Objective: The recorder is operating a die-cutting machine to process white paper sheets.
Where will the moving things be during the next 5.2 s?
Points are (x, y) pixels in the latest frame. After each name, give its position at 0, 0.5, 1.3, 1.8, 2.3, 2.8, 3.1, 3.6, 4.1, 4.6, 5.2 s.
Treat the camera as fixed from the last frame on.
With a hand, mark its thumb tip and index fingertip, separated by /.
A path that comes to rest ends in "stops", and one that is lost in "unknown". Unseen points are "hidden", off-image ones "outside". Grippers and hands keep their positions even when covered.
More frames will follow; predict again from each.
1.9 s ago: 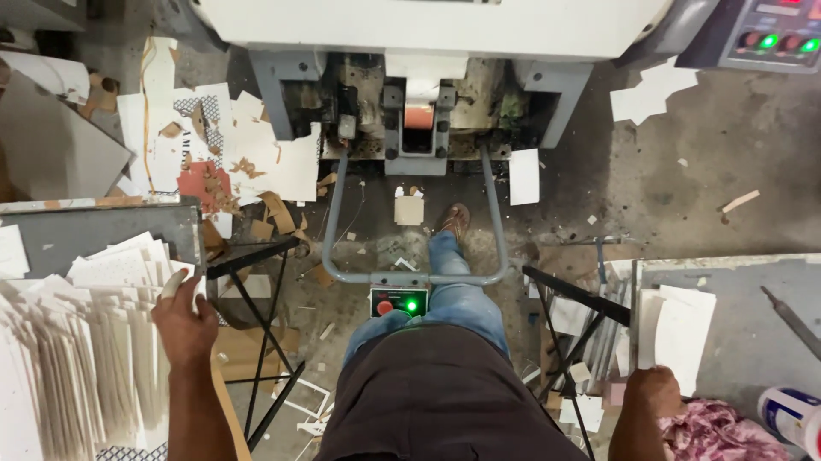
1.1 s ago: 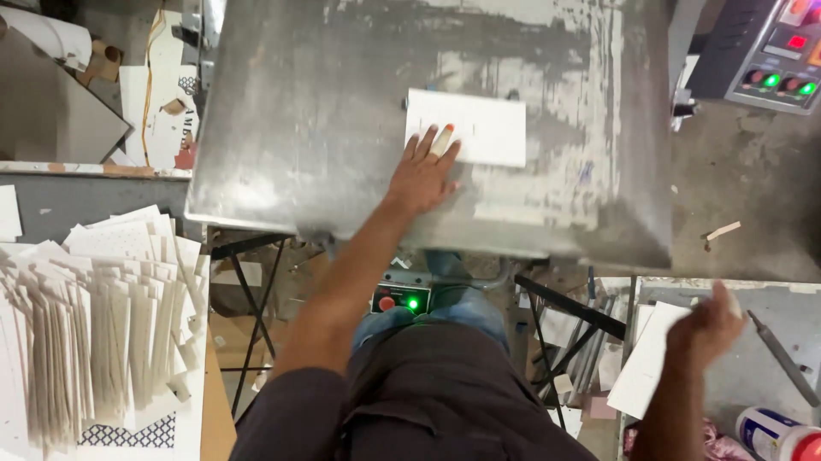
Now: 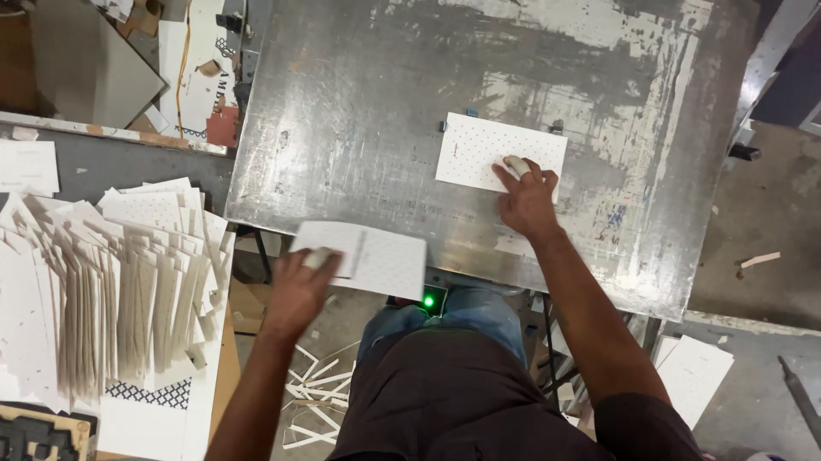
white paper sheet: (361, 259) (26, 282) (42, 296) hidden hidden hidden hidden hidden hidden hidden hidden
white paper sheet: (500, 156) (532, 81) hidden hidden (547, 50) (480, 214) (442, 252) (314, 236) (31, 310) (19, 283) (41, 304)
white paper sheet: hidden hidden (690, 389) (652, 374) (809, 323) (545, 186) (510, 162) (505, 154) (529, 69) hidden hidden
left hand: (317, 278)/(337, 255) (33, 352)/(39, 334) (159, 283)/(152, 265) (263, 223)/(269, 197) (494, 161)/(513, 134) (470, 275)/(466, 225) (404, 287)/(422, 257) (275, 268)/(287, 243) (67, 355)/(66, 339) (63, 345)/(34, 320) (214, 241)/(211, 219)
right hand: (501, 196)/(496, 169) (539, 122)/(557, 83) (644, 398)/(646, 409) (645, 398)/(651, 406) (798, 366)/(768, 370) (542, 210)/(534, 189) (505, 195)/(497, 175) (499, 190)/(489, 167) (513, 104)/(531, 63) (623, 268)/(655, 258) (657, 407)/(663, 417)

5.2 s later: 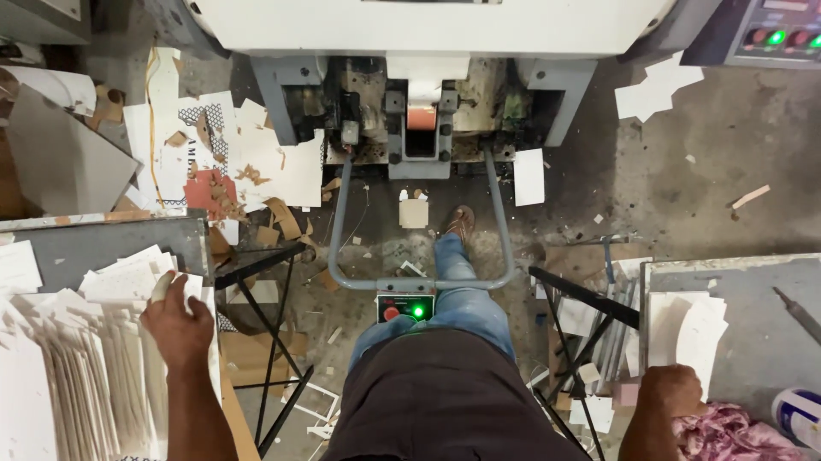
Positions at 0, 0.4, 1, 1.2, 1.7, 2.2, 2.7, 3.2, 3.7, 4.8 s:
white paper sheet: hidden hidden (454, 168) (451, 209) (359, 278) (89, 331) (4, 390) (19, 396) stops
white paper sheet: (693, 339) (663, 353) (695, 199) (581, 160) (451, 167) (454, 157) hidden hidden hidden (442, 227)
white paper sheet: hidden hidden hidden hidden hidden hidden hidden (685, 348) (696, 341) (477, 171)
left hand: (191, 300)/(183, 280) (288, 246)/(295, 225) (455, 223)/(441, 180) (451, 269)/(436, 221) (340, 309)/(349, 279) (83, 400)/(87, 382) (86, 453)/(40, 437) (151, 343)/(143, 329) (212, 297)/(210, 276) (436, 284)/(427, 240)
right hand: (667, 372)/(675, 381) (671, 376)/(672, 386) (700, 247)/(700, 231) (595, 198)/(588, 183) (457, 198)/(446, 180) (448, 196)/(446, 160) (539, 91)/(559, 58) (615, 343)/(664, 363) (673, 372)/(681, 372) (515, 208)/(494, 192)

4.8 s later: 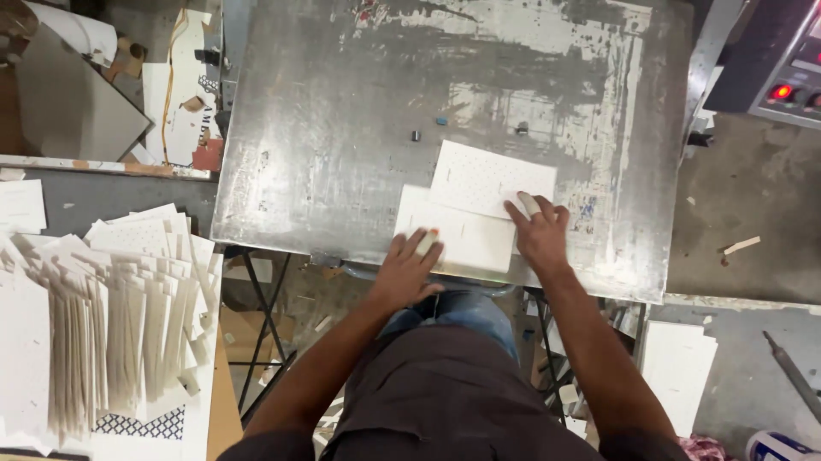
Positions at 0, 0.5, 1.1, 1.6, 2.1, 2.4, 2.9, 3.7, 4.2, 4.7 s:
white paper sheet: (455, 230) (381, 261) (2, 330) (0, 333) (17, 348) (17, 348) (17, 348) (17, 348) (17, 348) hidden
white paper sheet: (494, 181) (471, 160) (476, 131) hidden hidden hidden hidden (437, 242) (338, 248) (4, 331)
white paper sheet: hidden hidden hidden hidden (665, 368) (649, 362) (646, 385) (486, 178) (477, 158) (481, 124)
left hand: (440, 286)/(437, 242) (348, 284)/(366, 262) (7, 397)/(17, 387) (62, 402)/(30, 387) (183, 299)/(180, 282) (222, 265)/(226, 246) (358, 205)/(376, 188) (406, 279)/(421, 257) (299, 286)/(319, 262) (23, 397)/(33, 382)
right hand: (526, 222)/(508, 203) (504, 196)/(488, 180) (484, 153)/(505, 112) (592, 192)/(626, 166) (618, 370)/(649, 372) (624, 383)/(641, 373) (677, 401)/(675, 414) (483, 209)/(476, 188) (473, 191)/(460, 168) (464, 140)/(474, 102)

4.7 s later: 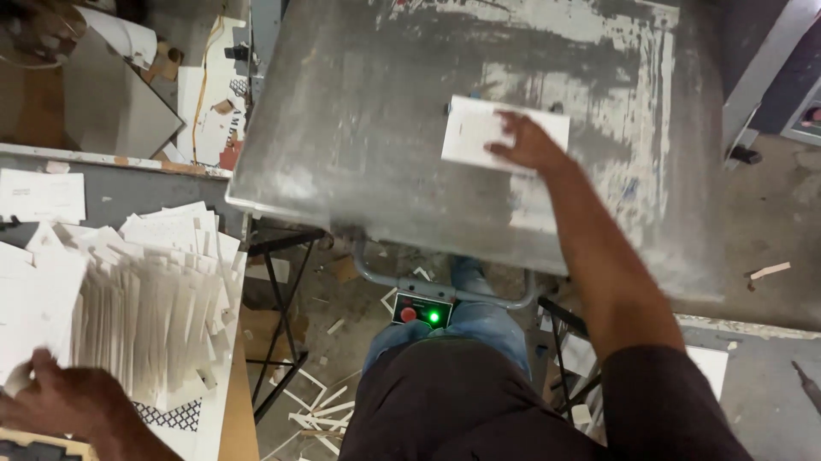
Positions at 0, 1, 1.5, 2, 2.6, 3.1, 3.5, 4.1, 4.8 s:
white paper sheet: (36, 320) (51, 336) (51, 336) (51, 336) (51, 336) (51, 336) hidden hidden hidden
white paper sheet: (505, 134) hidden hidden (520, 117) (457, 249) (378, 266) (131, 266) (44, 314) (74, 321)
white paper sheet: hidden (673, 395) (669, 393) (767, 356) (517, 187) (500, 167) (507, 156) hidden hidden
left hand: (49, 383)/(59, 370) (179, 297)/(172, 279) (297, 233)/(302, 208) (487, 195)/(504, 170) (439, 288)/(443, 259) (346, 292)/(360, 269) (111, 324)/(120, 312) (83, 384)/(57, 358) (224, 269)/(223, 249)
right hand: (487, 150)/(499, 112) (628, 400)/(647, 409) (640, 399)/(657, 403) (761, 391)/(762, 388) (509, 215)/(503, 193) (491, 197)/(482, 174) (477, 179)/(489, 147) (609, 213)/(634, 192) (693, 410)/(686, 425)

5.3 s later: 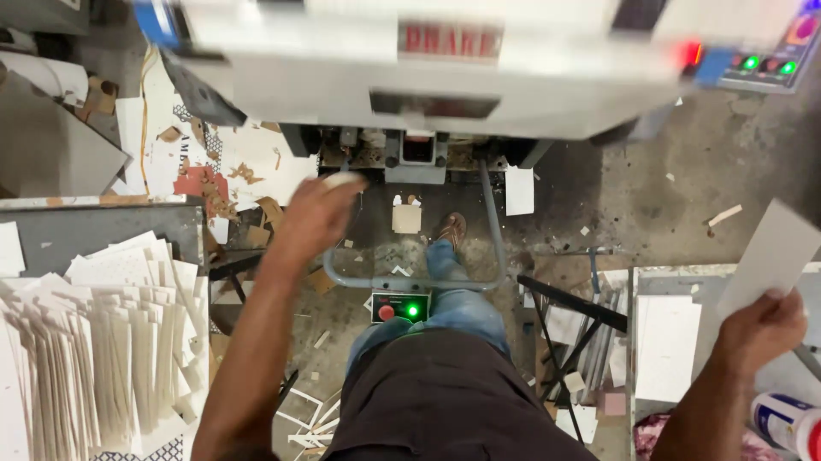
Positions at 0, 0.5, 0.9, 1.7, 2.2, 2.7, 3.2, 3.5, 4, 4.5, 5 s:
white paper sheet: hidden (445, 153) (409, 244) (122, 304) outside (10, 380) hidden hidden hidden hidden hidden
white paper sheet: (770, 262) (568, 110) (442, 158) (439, 158) hidden hidden hidden hidden (451, 137) (416, 248) (321, 266)
white paper sheet: hidden hidden hidden hidden hidden (665, 334) (656, 350) (728, 336) (642, 129) (454, 162) (451, 154)
left hand: (350, 204)/(362, 184) (451, 215)/(434, 172) (382, 289)/(396, 256) (79, 356)/(89, 349) (59, 437)/(34, 418) (101, 367)/(85, 346) (183, 292)/(178, 270) (242, 248)/(245, 222) (446, 191)/(441, 153) (384, 283)/(399, 256) (287, 295)/(294, 272)
right hand: (770, 304)/(759, 311) (583, 160)/(586, 142) (449, 195)/(440, 176) (429, 187)/(436, 155) (596, 122)/(618, 96) (605, 351)/(647, 357) (685, 367)/(679, 386) (734, 359)/(731, 383) (654, 186)/(658, 167) (462, 193)/(453, 174) (455, 190)/(443, 166)

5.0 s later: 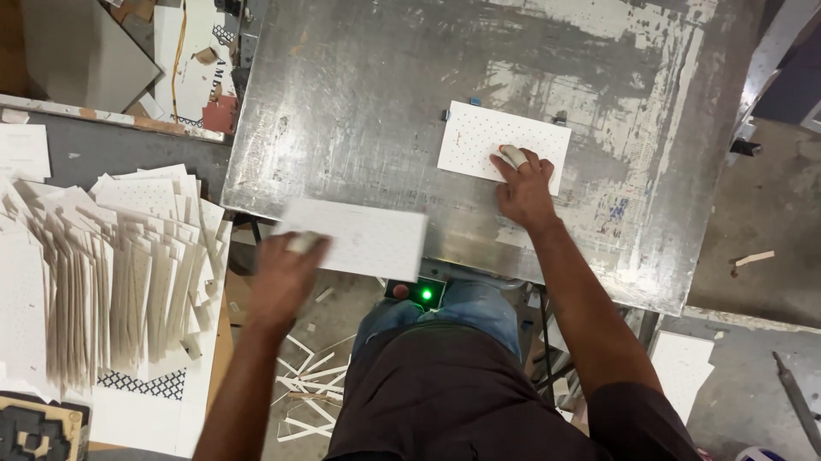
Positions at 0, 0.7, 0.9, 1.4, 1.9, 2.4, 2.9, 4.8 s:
white paper sheet: (353, 239) (17, 308) (19, 291) hidden hidden hidden hidden hidden
white paper sheet: (504, 147) hidden hidden hidden hidden (527, 89) (466, 222) hidden
white paper sheet: hidden (705, 378) (705, 378) (679, 373) (762, 391) outside (527, 163) hidden
left hand: (313, 261)/(324, 239) (79, 360)/(64, 342) (59, 341)/(22, 330) (165, 278)/(154, 259) (272, 228)/(272, 204) (506, 174)/(524, 136) (447, 273)/(452, 237) unknown
right hand: (500, 185)/(493, 158) (642, 141)/(675, 117) (652, 256)/(698, 240) (634, 396)/(645, 408) (747, 423)/(729, 434) (797, 272)/(811, 261) (530, 197)/(516, 179) (643, 400)/(658, 403)

